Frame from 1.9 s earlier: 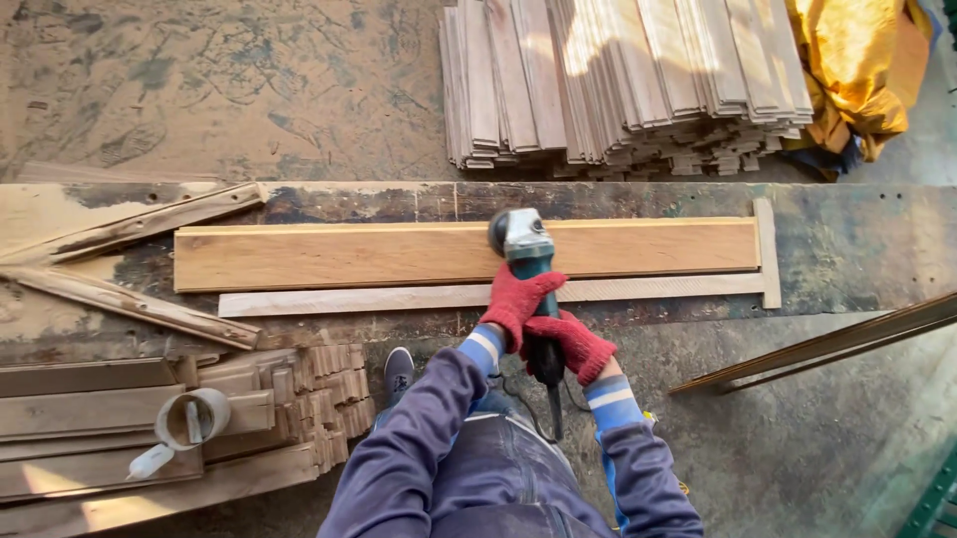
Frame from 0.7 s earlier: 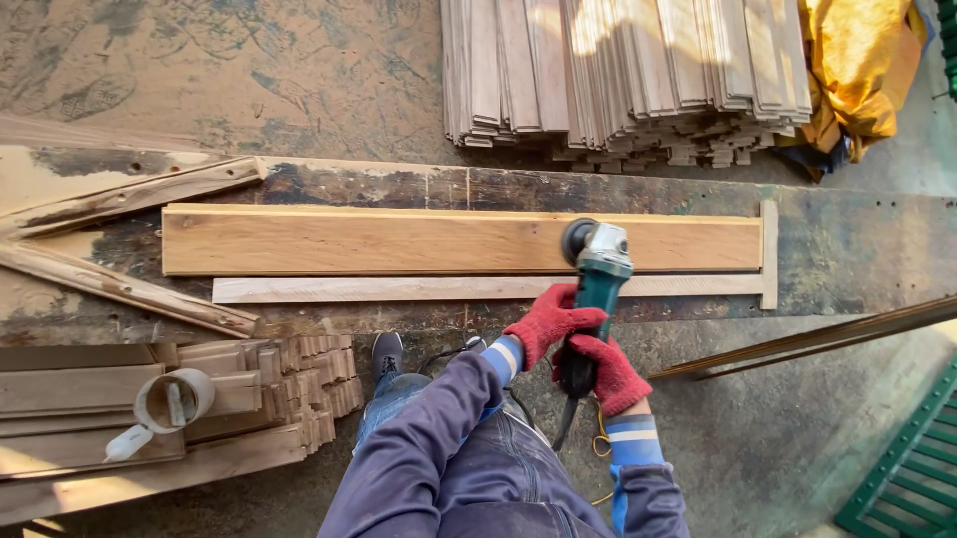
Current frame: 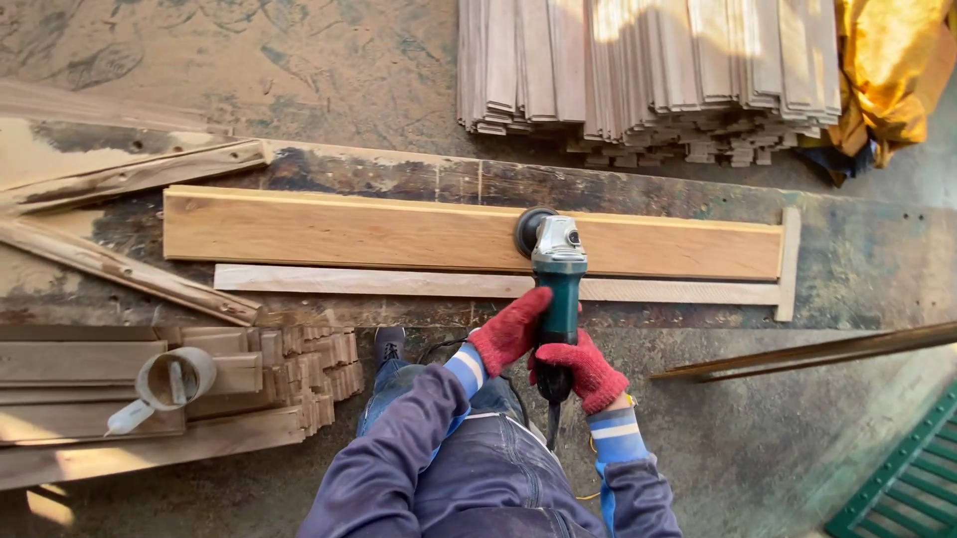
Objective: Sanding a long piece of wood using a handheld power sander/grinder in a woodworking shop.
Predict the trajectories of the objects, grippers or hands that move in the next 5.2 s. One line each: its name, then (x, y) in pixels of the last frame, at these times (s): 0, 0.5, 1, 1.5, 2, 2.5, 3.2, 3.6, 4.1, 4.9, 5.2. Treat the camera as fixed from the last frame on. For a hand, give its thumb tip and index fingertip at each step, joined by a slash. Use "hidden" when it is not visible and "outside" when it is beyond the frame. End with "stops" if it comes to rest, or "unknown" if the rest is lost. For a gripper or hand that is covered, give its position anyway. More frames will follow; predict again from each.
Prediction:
left hand: (551, 290)/(567, 287) (564, 280)/(562, 291) (624, 352)/(644, 342) (711, 446)/(741, 428) (675, 502)/(683, 444) (571, 327)/(555, 306) (578, 303)/(563, 289) (581, 296)/(567, 288) (496, 273)/(486, 272) (580, 303)/(563, 294) (559, 310)/(544, 301)
right hand: (528, 356)/(539, 343) (516, 373)/(525, 356) (588, 441)/(576, 398) (633, 508)/(634, 439) (564, 461)/(621, 388) (505, 388)/(530, 370) (520, 354)/(543, 346) (522, 348)/(543, 342) (457, 351)/(482, 331) (519, 360)/(537, 353) (503, 367)/(520, 361)

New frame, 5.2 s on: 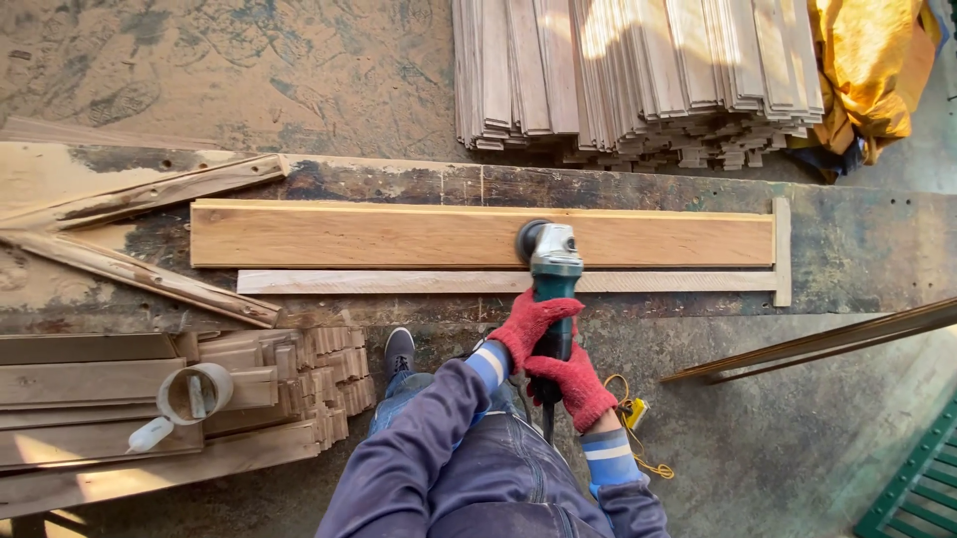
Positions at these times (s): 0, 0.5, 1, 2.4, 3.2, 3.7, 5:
left hand: (580, 306)/(564, 300) (568, 307)/(551, 301) (490, 299)/(478, 299) (381, 274)/(380, 275) (304, 267)/(307, 269) (380, 271)/(374, 265) (478, 310)/(464, 299)
right hand: (529, 364)/(544, 358) (511, 359)/(529, 357) (458, 384)/(478, 362) (354, 357)/(377, 339) (259, 364)/(286, 344) (336, 355)/(359, 339) (430, 378)/(448, 366)

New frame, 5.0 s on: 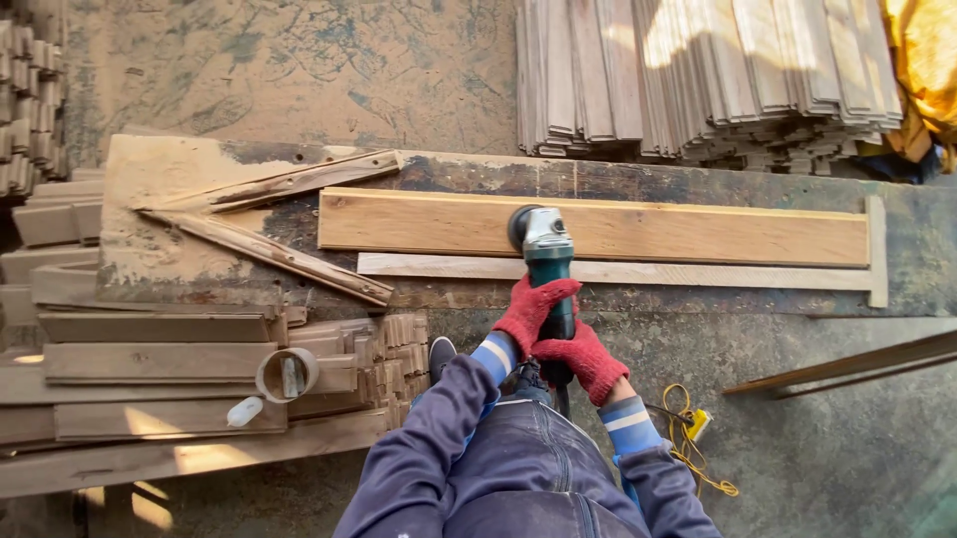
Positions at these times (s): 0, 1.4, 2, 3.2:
left hand: (582, 286)/(562, 277) (767, 298)/(733, 281) (696, 280)/(669, 278) (822, 280)/(785, 274)
right hand: (536, 349)/(551, 340) (713, 336)/(718, 334) (674, 348)/(671, 326) (802, 336)/(797, 324)

